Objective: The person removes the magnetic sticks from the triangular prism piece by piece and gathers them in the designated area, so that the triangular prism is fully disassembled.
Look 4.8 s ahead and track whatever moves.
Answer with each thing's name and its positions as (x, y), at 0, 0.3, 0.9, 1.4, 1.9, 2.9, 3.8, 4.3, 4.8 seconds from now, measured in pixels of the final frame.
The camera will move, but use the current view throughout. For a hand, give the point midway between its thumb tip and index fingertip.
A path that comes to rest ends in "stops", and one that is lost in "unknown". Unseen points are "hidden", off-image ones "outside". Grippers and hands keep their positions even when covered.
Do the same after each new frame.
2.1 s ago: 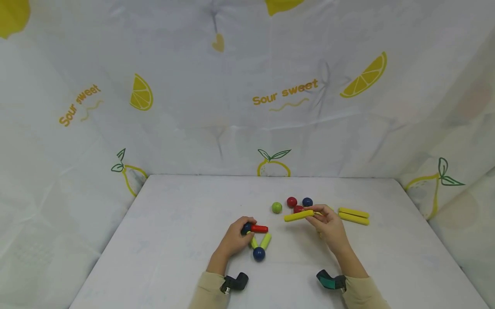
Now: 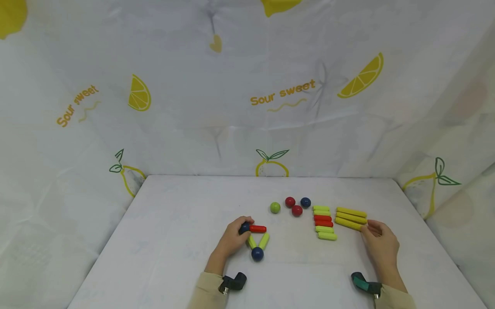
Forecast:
short red magnetic stick: (258, 229) (258, 229) (258, 229) (258, 229) (258, 228) (269, 220) (329, 242) stops
right hand: (374, 225) (370, 221) (312, 223) (273, 227) (266, 229) (276, 220) (337, 240) (340, 242) (342, 240)

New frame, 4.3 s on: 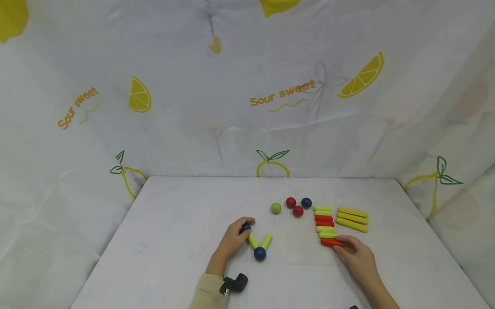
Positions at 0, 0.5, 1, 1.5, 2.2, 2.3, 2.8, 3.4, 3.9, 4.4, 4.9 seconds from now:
short lime magnetic stick: (267, 241) (267, 241) (267, 241) (267, 241) (266, 241) (266, 242) (267, 242) (277, 231) (309, 236) (334, 247) (332, 248)
dark blue magnetic ball: (260, 254) (260, 254) (260, 254) (260, 254) (260, 254) (260, 254) (257, 254) (261, 251) (270, 237) stops
right hand: (341, 243) (344, 240) (324, 234) (287, 232) (271, 239) (272, 240) (273, 240) (285, 231) (318, 235) (343, 249) (344, 250)

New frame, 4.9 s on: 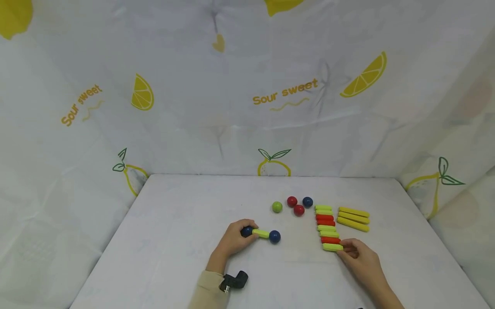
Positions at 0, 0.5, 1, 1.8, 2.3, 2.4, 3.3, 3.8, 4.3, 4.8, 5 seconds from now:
dark blue magnetic ball: (275, 236) (274, 236) (274, 235) (275, 235) (276, 233) (276, 232) (286, 223) (286, 215) stops
right hand: (345, 249) (347, 243) (316, 230) (278, 236) (280, 234) (280, 234) (291, 223) (291, 216) (292, 214) (285, 219) (277, 227)

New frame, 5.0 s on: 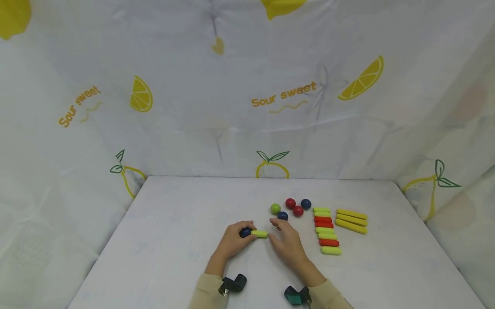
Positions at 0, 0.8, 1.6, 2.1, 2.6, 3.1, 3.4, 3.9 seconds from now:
short lime magnetic stick: (259, 233) (264, 233) (271, 229) (308, 240) (331, 255) stops
right hand: (275, 228) (273, 234) (281, 231) (317, 240) (340, 255) (343, 258) (345, 257) unknown

